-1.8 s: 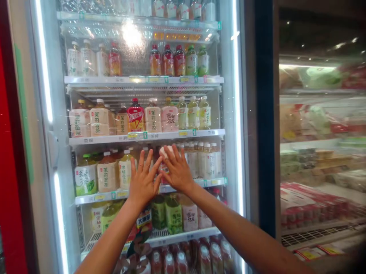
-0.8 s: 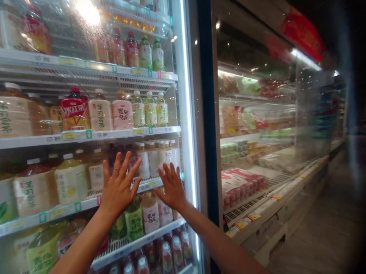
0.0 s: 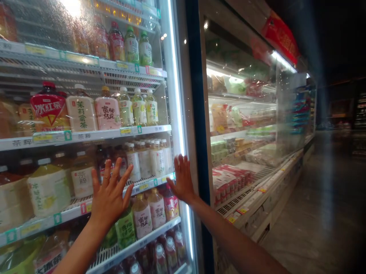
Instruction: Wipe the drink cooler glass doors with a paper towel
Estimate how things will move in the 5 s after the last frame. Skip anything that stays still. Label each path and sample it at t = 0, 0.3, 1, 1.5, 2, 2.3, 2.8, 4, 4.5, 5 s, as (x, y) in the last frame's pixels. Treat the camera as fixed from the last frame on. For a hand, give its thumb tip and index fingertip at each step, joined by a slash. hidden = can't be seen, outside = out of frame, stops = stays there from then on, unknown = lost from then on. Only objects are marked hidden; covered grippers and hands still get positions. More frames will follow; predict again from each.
white paper towel: (180, 161) (169, 146) (136, 158) (91, 158) (46, 190) outside outside (113, 254) hidden hidden
left hand: (134, 185)/(132, 166) (128, 188)/(125, 168) (68, 211)/(57, 189) (34, 226)/(19, 204) outside outside outside outside unknown
right hand: (167, 178)/(177, 160) (156, 164)/(165, 145) (122, 177)/(130, 155) (74, 182)/(79, 155) (15, 232)/(24, 193) outside outside (110, 272)/(104, 252) (143, 252)/(144, 234) (160, 244)/(164, 225)

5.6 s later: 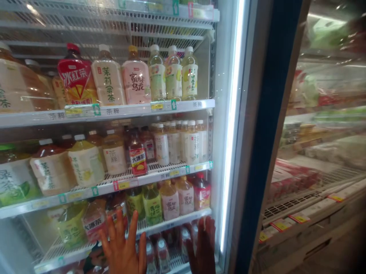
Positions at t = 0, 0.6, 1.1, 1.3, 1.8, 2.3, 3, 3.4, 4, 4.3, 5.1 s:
white paper towel: hidden (174, 215) (143, 223) (130, 190) (107, 196) (95, 204) (158, 211) (186, 186) (210, 197) (220, 150) (130, 165)
left hand: (139, 232)/(135, 214) (134, 238)/(134, 218) (107, 243)/(98, 224) (102, 246)/(91, 225) (87, 253)/(77, 232) (79, 254)/(66, 235) (121, 231)/(113, 213) (139, 216)/(132, 201) (154, 207)/(150, 190) unknown
right hand: (193, 229)/(206, 213) (158, 226)/(165, 209) (133, 234)/(133, 217) (118, 212)/(118, 193) (92, 223)/(92, 201) (80, 232)/(79, 211) (148, 215)/(143, 201) (176, 201)/(181, 186) (198, 204)/(207, 190) (201, 169)/(216, 150) (118, 185)/(114, 161)

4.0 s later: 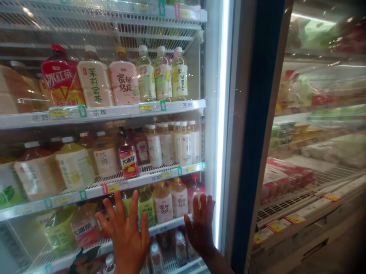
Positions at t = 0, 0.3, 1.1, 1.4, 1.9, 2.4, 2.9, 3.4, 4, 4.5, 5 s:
white paper towel: (200, 201) (208, 153) (113, 169) (83, 142) (39, 131) (16, 110) (75, 130) (134, 164) (146, 196) (172, 210) (195, 213)
right hand: (189, 208)/(197, 193) (189, 172)/(203, 152) (102, 190)/(95, 165) (76, 173)/(64, 141) (33, 164)/(13, 120) (18, 147)/outside (70, 166)/(59, 130) (123, 198)/(117, 173) (139, 221)/(135, 201) (161, 222)/(161, 208) (182, 220)/(187, 205)

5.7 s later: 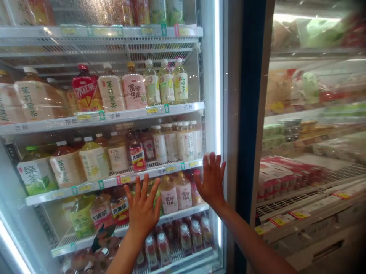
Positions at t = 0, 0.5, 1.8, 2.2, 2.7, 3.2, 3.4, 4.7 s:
white paper towel: (210, 160) (182, 160) (92, 199) (72, 198) (41, 198) (52, 177) (57, 128) (155, 78)
left hand: (160, 197)/(158, 180) (138, 200)/(135, 183) (74, 213)/(62, 198) (49, 218)/(33, 203) (31, 222)/(8, 207) (43, 208)/(18, 193) (47, 187)/(20, 170) unknown
right hand: (195, 177)/(206, 161) (168, 178)/(176, 161) (83, 215)/(78, 195) (61, 218)/(57, 198) (37, 218)/(23, 199) (50, 198)/(36, 177) (51, 165)/(40, 139) (139, 120)/(144, 81)

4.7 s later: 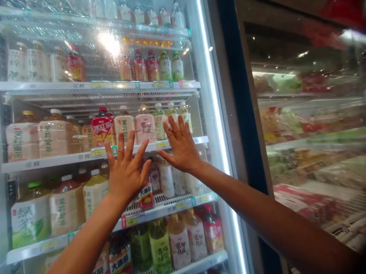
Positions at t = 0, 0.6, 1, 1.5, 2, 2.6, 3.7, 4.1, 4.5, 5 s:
white paper towel: (173, 123) (191, 152) (166, 152) (88, 176) (41, 172) (59, 131) (177, 163) (198, 163) (207, 170) (192, 211)
right hand: (156, 157)/(165, 127) (178, 178)/(186, 148) (153, 178)/(160, 146) (83, 210)/(81, 171) (31, 225)/(29, 184) (56, 181)/(51, 145) (164, 187)/(172, 155) (180, 190)/(192, 163) (190, 198)/(203, 174) (175, 237)/(185, 214)

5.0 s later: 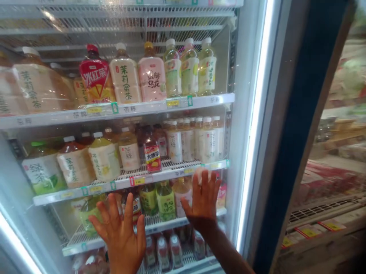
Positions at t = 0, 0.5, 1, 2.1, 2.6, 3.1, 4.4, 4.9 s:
white paper towel: (202, 177) (161, 210) (138, 234) (122, 167) (102, 155) (102, 132) (34, 128) (27, 138)
left hand: (138, 215)/(130, 197) (108, 231)/(94, 215) (117, 237)/(107, 219) (138, 252)/(112, 186) (135, 174)/(121, 156) (130, 149)/(123, 123) (77, 141)/(62, 113) (69, 155)/(48, 129)
right hand: (182, 198)/(195, 179) (146, 223)/(150, 205) (132, 244)/(126, 228) (127, 194)/(117, 175) (198, 181)/(203, 162) (199, 170)/(214, 148) (153, 148)/(149, 116) (134, 167)/(124, 141)

